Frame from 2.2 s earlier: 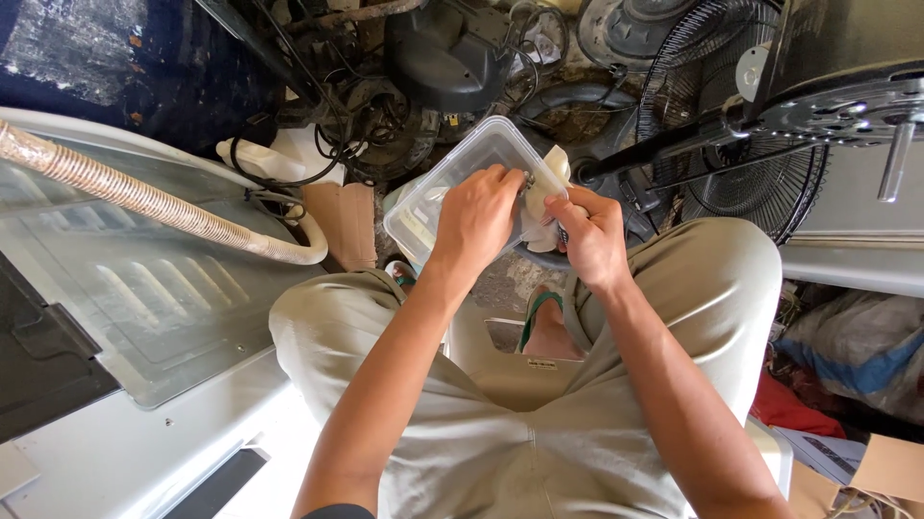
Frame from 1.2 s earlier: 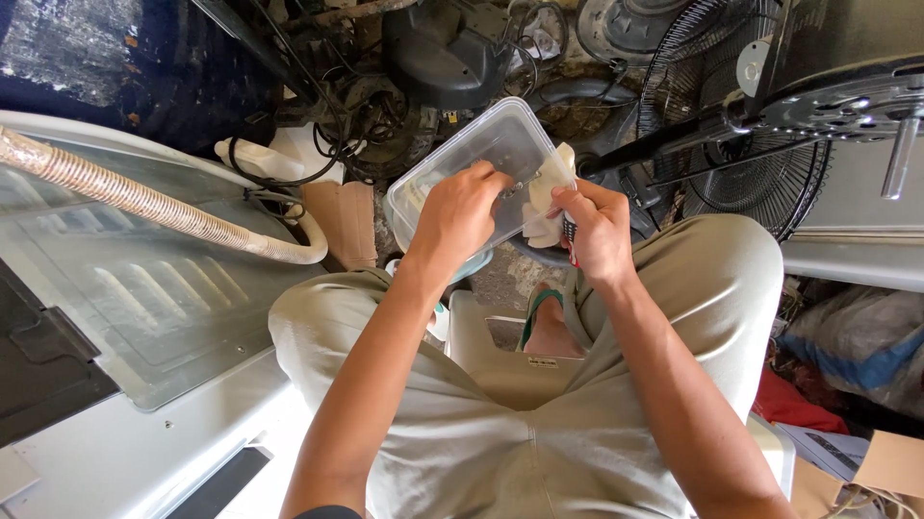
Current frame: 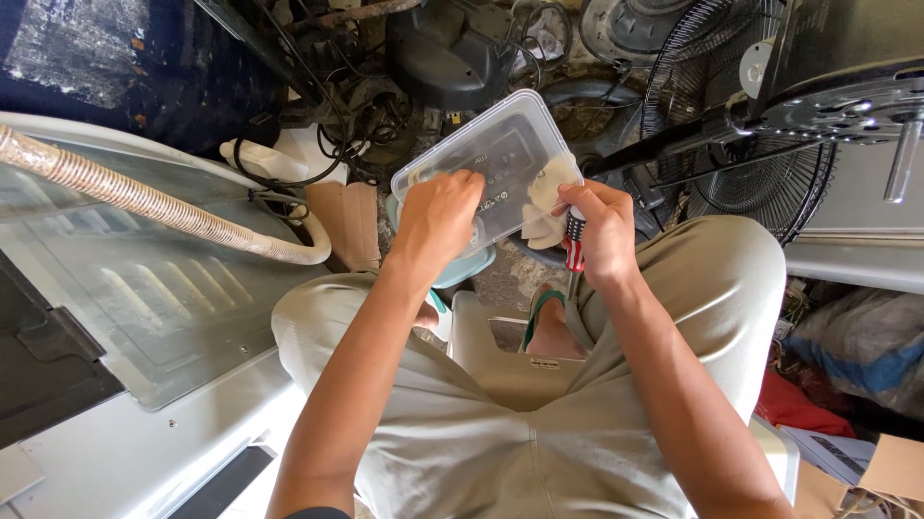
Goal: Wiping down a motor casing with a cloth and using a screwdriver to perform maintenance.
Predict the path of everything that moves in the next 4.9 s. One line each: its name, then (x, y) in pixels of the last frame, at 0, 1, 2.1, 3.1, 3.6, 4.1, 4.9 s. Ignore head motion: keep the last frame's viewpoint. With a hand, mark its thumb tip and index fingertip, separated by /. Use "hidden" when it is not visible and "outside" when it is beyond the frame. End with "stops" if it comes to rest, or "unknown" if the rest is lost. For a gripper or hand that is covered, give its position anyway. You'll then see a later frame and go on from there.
clear plastic container: (488, 173) (492, 168) (488, 178) (493, 174) (492, 171) (492, 174) (469, 187)
off-white cloth: (549, 199) (550, 197) (552, 200) (553, 199) (549, 199) (550, 198) (517, 214)
flag-patterned screwdriver: (575, 249) (576, 248) (576, 248) (577, 248) (576, 246) (576, 247) (540, 247)
left hand: (461, 206)/(471, 197) (456, 194)/(466, 194) (475, 212)/(474, 205) (475, 203)/(469, 201) (480, 196)/(472, 194) (484, 192)/(488, 204) (458, 172)/(464, 153)
right hand: (566, 188)/(560, 211) (563, 187)/(556, 210) (561, 186)/(556, 211) (563, 187)/(555, 209) (563, 186)/(556, 211) (564, 184)/(557, 210) (524, 194)/(519, 211)

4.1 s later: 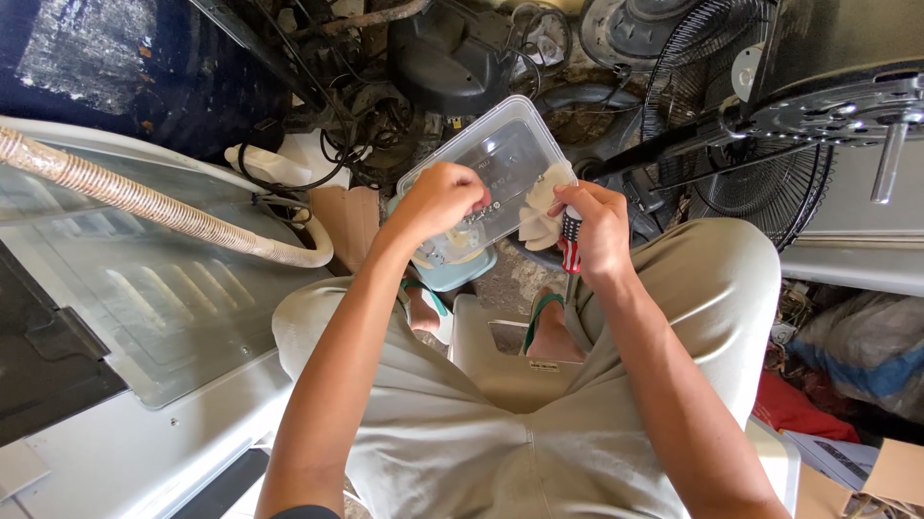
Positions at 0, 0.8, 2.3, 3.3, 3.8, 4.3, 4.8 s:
clear plastic container: (485, 179) (465, 194) (432, 222) (428, 221) (426, 232) stops
off-white cloth: (544, 203) (513, 221) hidden hidden (488, 239) (473, 166) (530, 197)
flag-patterned screwdriver: (570, 251) (536, 253) (489, 265) hidden hidden (513, 200) (575, 249)
left hand: (480, 199)/(484, 210) (454, 179)/(460, 161) (394, 141)/(402, 130) (384, 136)/(392, 126) (384, 134)/(393, 126) (416, 148)/(423, 172) (492, 163)/(547, 183)
right hand: (558, 190)/(552, 214) (520, 200)/(516, 217) (465, 235)/(470, 238) (459, 223)/(471, 235) (480, 214)/(491, 236) (498, 127)/(484, 153) (556, 170)/(543, 165)

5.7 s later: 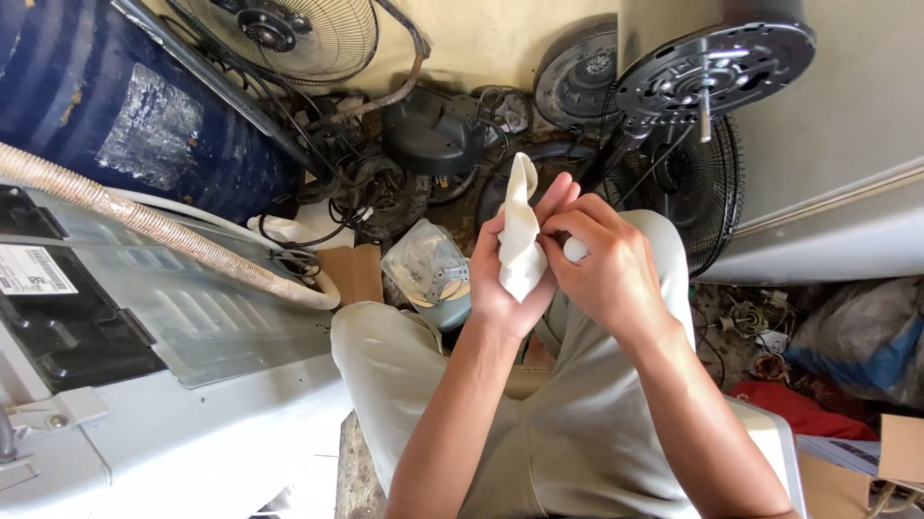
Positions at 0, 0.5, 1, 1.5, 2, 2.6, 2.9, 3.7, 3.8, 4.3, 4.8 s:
off-white cloth: (520, 234) (566, 277) (550, 318) (579, 297) (637, 322) (652, 308) stops
flag-patterned screwdriver: (576, 249) (653, 303) (659, 370) (642, 343) (694, 322) (718, 284) (705, 282) (798, 293) (808, 304) (689, 275) (662, 311)
small metal screws: hidden hidden hidden hidden hidden hidden hidden (637, 235) (631, 233) (595, 225) (587, 210)
left hand: (505, 209)/(548, 184) (528, 244)/(575, 221) (520, 276)/(534, 302) (565, 289)/(564, 293) (628, 331)/(593, 330) (638, 255)/(639, 264) (675, 242)/(675, 241) (628, 232)/(636, 228) (626, 237)/(633, 232) (589, 224)/(594, 220) (580, 205)/(587, 204)
right hand: (544, 237)/(546, 231) (566, 285)/(578, 278) (551, 350)/(558, 346) (602, 343)/(598, 333) (656, 307)/(656, 301) (675, 264)/(679, 257) (674, 251)/(671, 253) outside/(909, 303) outside (748, 283)/(752, 285) (645, 323)/(645, 273)

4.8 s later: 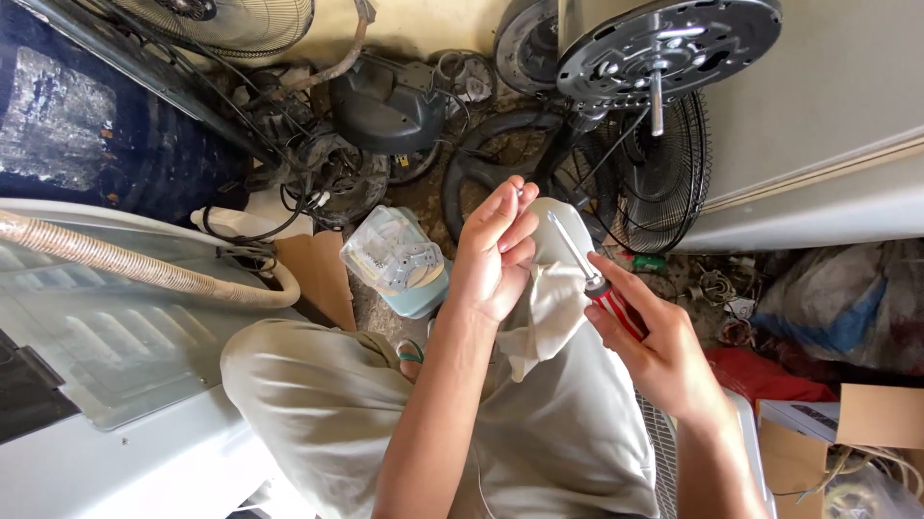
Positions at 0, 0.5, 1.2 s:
small metal screws: (520, 190) (536, 208) (548, 205)
left hand: (511, 186)/(521, 183) (524, 198)/(536, 197) (538, 203)/(557, 208)
right hand: (588, 312)/(589, 256) (580, 315)/(579, 262) (585, 323)/(586, 276)

